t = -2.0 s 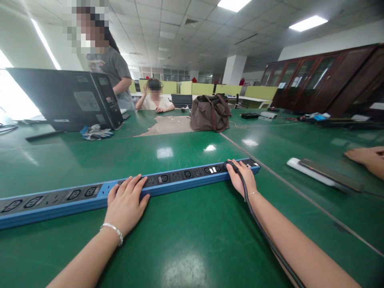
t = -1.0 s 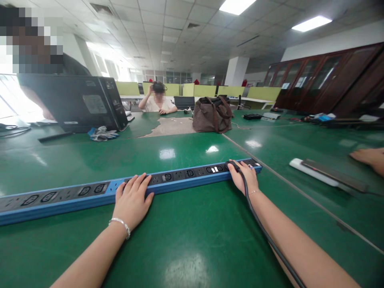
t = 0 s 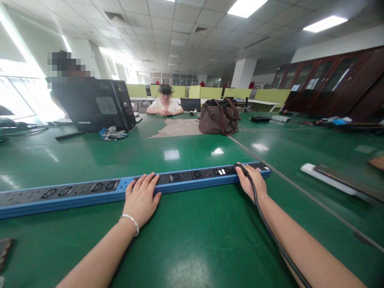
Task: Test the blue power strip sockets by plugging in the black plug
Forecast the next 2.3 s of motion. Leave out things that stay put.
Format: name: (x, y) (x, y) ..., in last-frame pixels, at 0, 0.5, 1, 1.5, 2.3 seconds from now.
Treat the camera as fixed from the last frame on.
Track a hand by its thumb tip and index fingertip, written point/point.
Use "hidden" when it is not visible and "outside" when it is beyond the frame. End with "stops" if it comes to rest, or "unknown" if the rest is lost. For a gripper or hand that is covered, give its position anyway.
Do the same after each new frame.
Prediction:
black plug with cable: (239, 166) (237, 166) (223, 168) (208, 168) (208, 171)
right hand: (238, 168)/(236, 164) (242, 164)/(237, 163) (225, 166)/(220, 165) (208, 169)/(207, 165) (207, 172)/(207, 167)

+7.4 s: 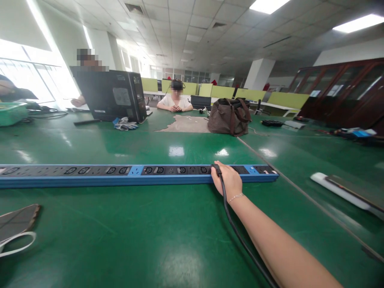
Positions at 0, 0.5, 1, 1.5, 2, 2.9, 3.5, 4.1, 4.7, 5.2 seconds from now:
black plug with cable: (215, 168) (216, 168) (228, 163) (183, 165) (174, 165) (172, 169) stops
right hand: (213, 168)/(213, 163) (214, 168)/(213, 164) (232, 161)/(220, 161) (184, 160)/(180, 163) (170, 164)/(172, 161) (169, 170)/(173, 162) (179, 182)/(177, 168) stops

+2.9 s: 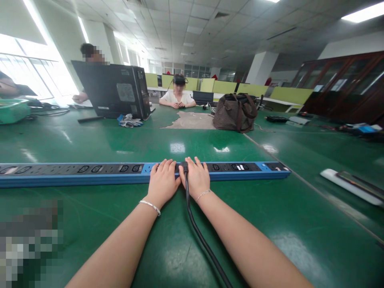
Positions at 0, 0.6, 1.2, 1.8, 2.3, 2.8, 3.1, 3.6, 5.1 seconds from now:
black plug with cable: (185, 167) (186, 170) (186, 169) (186, 170) (185, 170) (184, 169) (183, 167) (183, 167) (146, 161)
left hand: (180, 175)/(177, 163) (184, 171)/(190, 164) (182, 169)/(190, 165) (187, 171)/(190, 166) (187, 169)/(190, 165) (185, 167)/(188, 162) (185, 167)/(188, 162) (185, 167)/(187, 163) (148, 163)/(147, 158)
right hand: (182, 168)/(185, 159) (192, 180)/(189, 166) stops

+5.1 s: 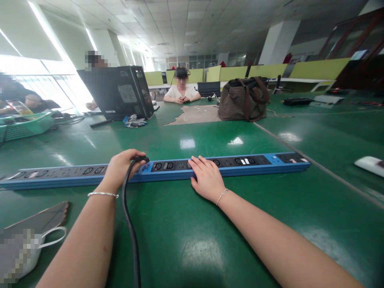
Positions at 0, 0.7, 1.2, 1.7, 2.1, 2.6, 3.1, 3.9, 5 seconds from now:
left hand: (145, 161)/(144, 157) (145, 170)/(147, 164) (145, 173)/(147, 165) (146, 170)/(147, 165) (142, 174)/(147, 165) (135, 162)/(137, 175) (143, 166)/(145, 175) (144, 165)/(148, 174) unknown

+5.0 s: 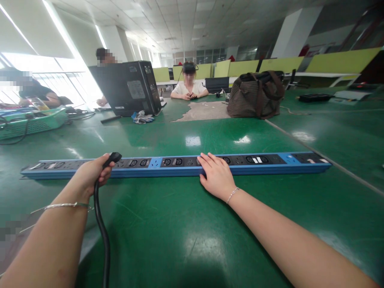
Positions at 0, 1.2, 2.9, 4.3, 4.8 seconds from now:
black plug with cable: hidden (120, 163) hidden (153, 161) (154, 162)

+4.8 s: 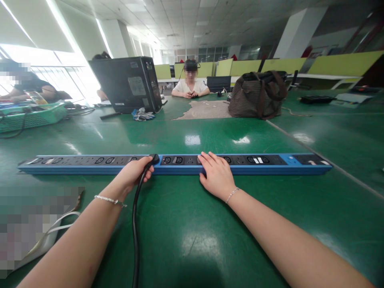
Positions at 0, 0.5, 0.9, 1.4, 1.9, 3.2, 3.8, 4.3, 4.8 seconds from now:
black plug with cable: (154, 159) (155, 159) (154, 160) (154, 160) (153, 159) (154, 159) (142, 157) (187, 158) (195, 156)
left hand: (153, 158)/(152, 170) (153, 159)/(152, 167) (153, 159)/(152, 166) (153, 157)/(152, 166) (142, 158)/(143, 157) (148, 168)/(154, 156) (149, 167)/(152, 160) (158, 168)/(153, 155) (158, 168)/(153, 155)

